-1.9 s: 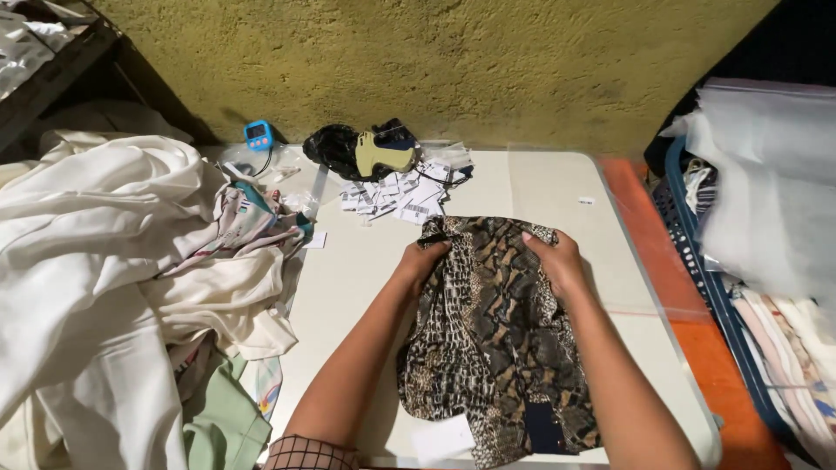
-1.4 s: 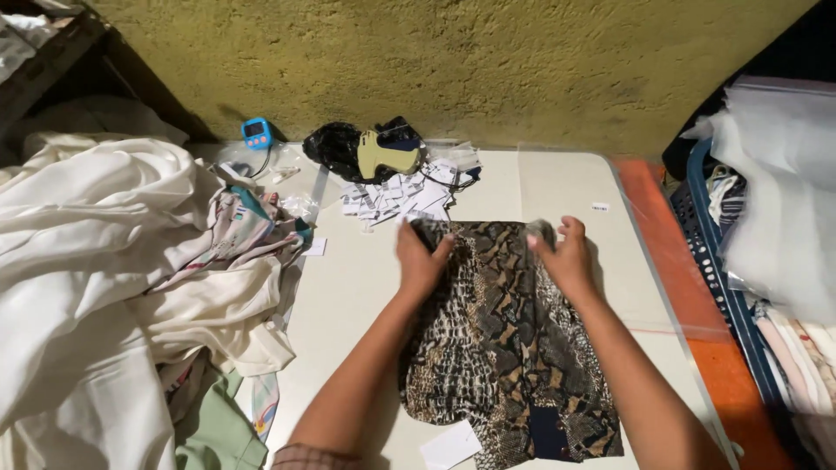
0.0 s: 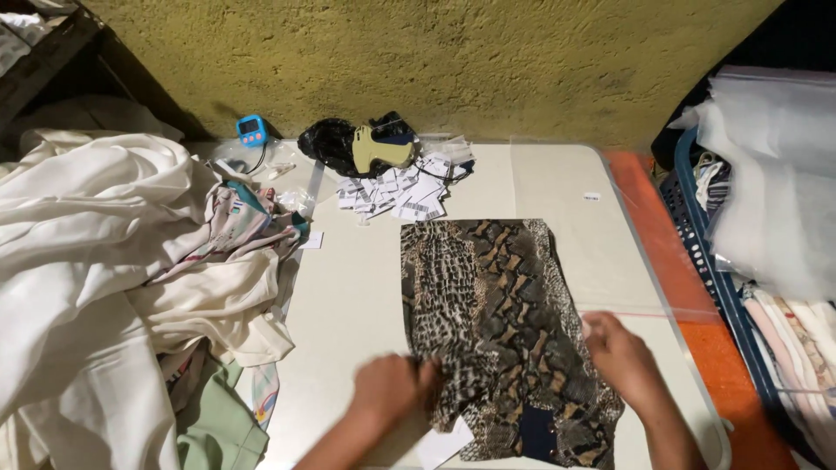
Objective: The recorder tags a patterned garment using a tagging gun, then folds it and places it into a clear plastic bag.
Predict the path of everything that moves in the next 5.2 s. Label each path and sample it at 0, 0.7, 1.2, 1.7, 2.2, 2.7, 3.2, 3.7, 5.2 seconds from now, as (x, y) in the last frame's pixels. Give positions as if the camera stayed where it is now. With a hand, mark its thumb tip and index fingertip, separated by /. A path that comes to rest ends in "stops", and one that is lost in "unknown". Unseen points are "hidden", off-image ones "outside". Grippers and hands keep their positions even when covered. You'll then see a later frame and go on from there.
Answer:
clear plastic bag: (601, 227) (601, 227) (601, 227) (601, 227) (595, 219) (535, 142) (420, 260) (408, 247) (394, 226)
left hand: (433, 367)/(416, 378) (438, 240)/(434, 250) (465, 255)/(431, 242) (466, 264)/(444, 248) (464, 258)/(447, 242) (451, 231)/(439, 233) (356, 213)/(355, 210) (452, 284)/(430, 253) (385, 251)/(390, 238)
right hand: (589, 334)/(588, 319) (527, 250)/(539, 256) (547, 250)/(551, 245) (624, 313)/(613, 283) (636, 269)/(639, 271) (579, 149)/(589, 147) (491, 294)/(483, 284) (478, 293)/(485, 296) (545, 265)/(557, 251)

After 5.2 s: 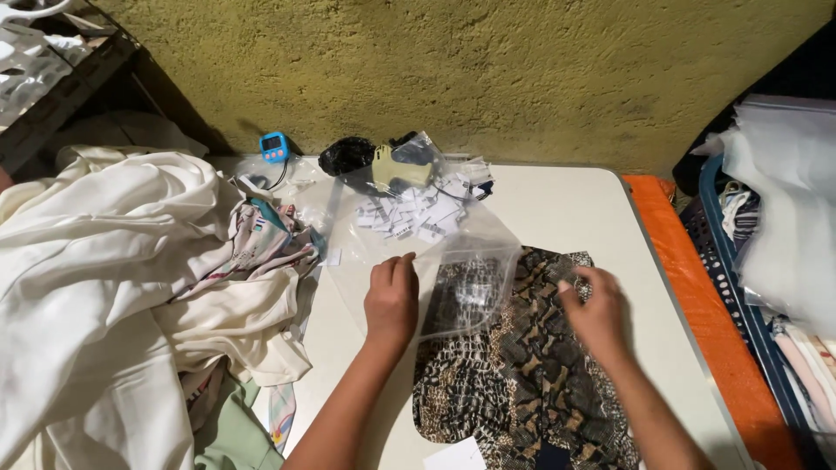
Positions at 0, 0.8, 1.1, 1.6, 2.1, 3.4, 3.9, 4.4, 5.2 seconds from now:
snakeskin-patterned garment: (516, 366) (509, 358) (482, 359) (467, 369) (462, 368) (458, 364) (460, 367) (468, 367) (469, 356)
clear plastic bag: (415, 242) (401, 237) (396, 240) (399, 246) (393, 248) (412, 222) (414, 223) (431, 233) (452, 258)
left hand: (406, 266)/(411, 253) (383, 265)/(388, 258) (396, 270)/(403, 266) (409, 279)/(419, 276) (405, 275)/(416, 274) (411, 261)/(422, 259) (418, 260)/(423, 251) (470, 308)/(470, 300) (459, 341)/(474, 309)
right hand: (565, 285)/(578, 272) (555, 265)/(545, 269) (489, 293)/(510, 300) (463, 307)/(500, 269) (454, 308)/(479, 280) (467, 345)/(457, 294) (463, 313)/(465, 281) (469, 297)/(473, 276) (464, 281)/(461, 264)

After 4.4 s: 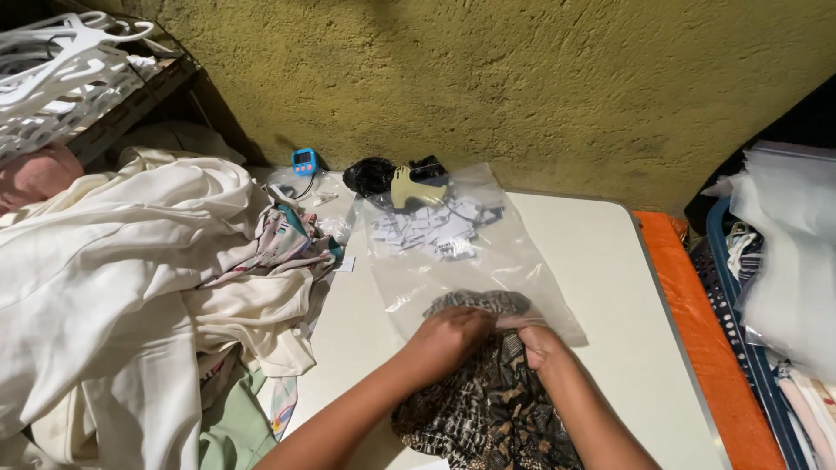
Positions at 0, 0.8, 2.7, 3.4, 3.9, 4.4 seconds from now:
snakeskin-patterned garment: (486, 392) (487, 378) (459, 371) (455, 357) (476, 358) (485, 339)
clear plastic bag: (460, 255) (478, 280) (478, 298) (466, 297) (486, 307) (467, 316)
left hand: (492, 330)/(493, 322) (479, 361)/(496, 330) (525, 417)/(550, 385) (535, 382)/(546, 344) (431, 361)/(442, 331) (414, 417)/(422, 377)
right hand: (491, 321)/(496, 302) (487, 304)/(486, 288) (483, 334)/(483, 286) (452, 293)/(468, 254) (475, 287)/(474, 275) (486, 263)/(488, 261)

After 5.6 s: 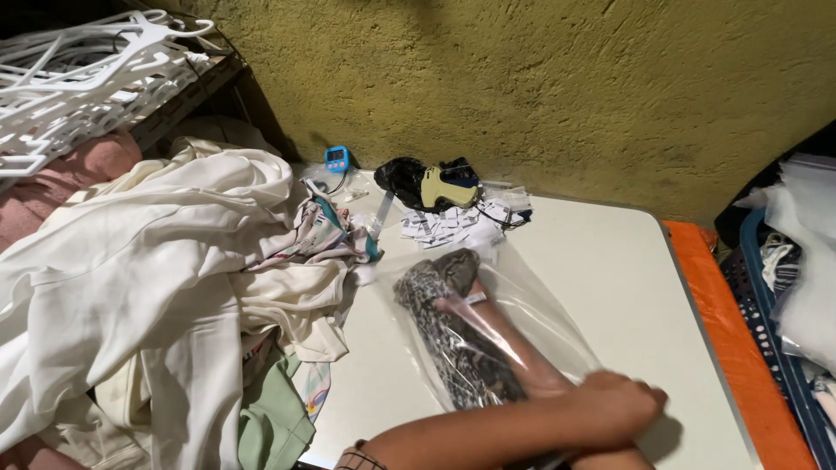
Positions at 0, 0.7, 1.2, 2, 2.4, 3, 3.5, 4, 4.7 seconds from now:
snakeskin-patterned garment: (464, 359) (495, 365) (523, 357) (509, 356) (489, 351) (497, 339) (504, 335) (501, 332) (514, 324)
clear plastic bag: (483, 342) (534, 361) (540, 351) (526, 352) (512, 344) (510, 339) (516, 334) (515, 331) (520, 337)
left hand: (643, 420)/(645, 415) (447, 285)/(426, 289) (453, 283)/(445, 301) (440, 281)/(428, 277) (423, 283)/(417, 276) (473, 295)/(441, 261) (428, 263)/(413, 252) (458, 283)/(444, 263) (462, 290)/(447, 265)
right hand: (461, 280)/(476, 257) (501, 266)/(494, 272) (546, 277)/(571, 252) (485, 290)/(470, 271) (468, 284)/(468, 252) (493, 278)/(499, 249) (452, 311)/(442, 275) (455, 316)/(452, 278) (519, 370)/(509, 333)

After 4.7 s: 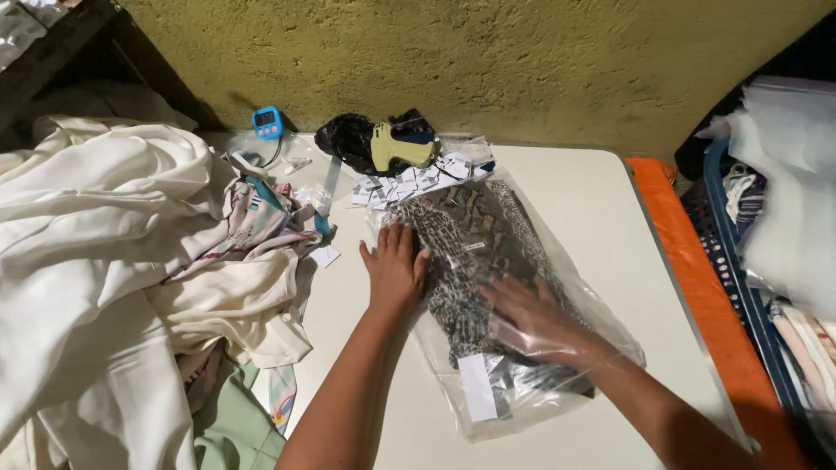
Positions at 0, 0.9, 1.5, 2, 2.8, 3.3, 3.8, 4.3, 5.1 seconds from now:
snakeskin-patterned garment: (486, 281) (501, 286) (499, 274) (494, 272) (506, 278) (505, 284) stops
clear plastic bag: (494, 294) (501, 300) (503, 296) (503, 288) (508, 300) (506, 301) (511, 307) (509, 297) (507, 301)
left hand: (429, 253)/(410, 227) (445, 267)/(429, 237) (463, 282)/(438, 238) (502, 400)/(511, 356) (496, 414)/(493, 400) (499, 413)/(493, 403) (488, 393)/(486, 389) (423, 250)/(422, 230) (466, 289)/(448, 246)
right hand: (495, 326)/(482, 291) (520, 376)/(482, 384) (554, 347)/(540, 325) (551, 345)/(565, 313) (510, 370)/(508, 361) (522, 392)/(537, 383) (514, 369)/(524, 352) (497, 410)/(498, 396) (615, 356)/(628, 361)

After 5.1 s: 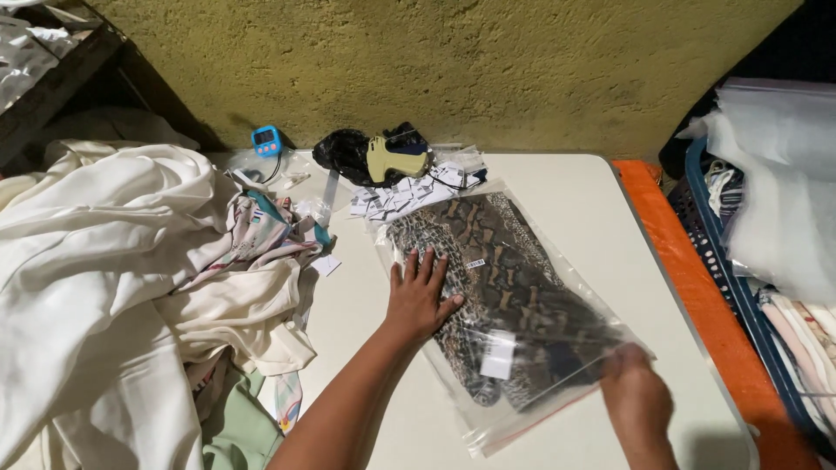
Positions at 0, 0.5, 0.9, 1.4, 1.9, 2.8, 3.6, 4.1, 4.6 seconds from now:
left hand: (462, 297)/(444, 255) (459, 295)/(441, 254) (457, 293)/(441, 255) (518, 352)/(508, 306) (518, 367)/(510, 315) (509, 367)/(500, 307) (533, 440)/(545, 366) (527, 429)/(524, 400) (531, 420)/(536, 394)
right hand: (612, 358)/(626, 362) (563, 370)/(577, 344) (542, 375)/(544, 342) (507, 386)/(515, 339) (498, 407)/(511, 346) (500, 448)/(526, 371) (606, 390)/(617, 384) (610, 365)/(614, 364) (606, 363)/(606, 349)

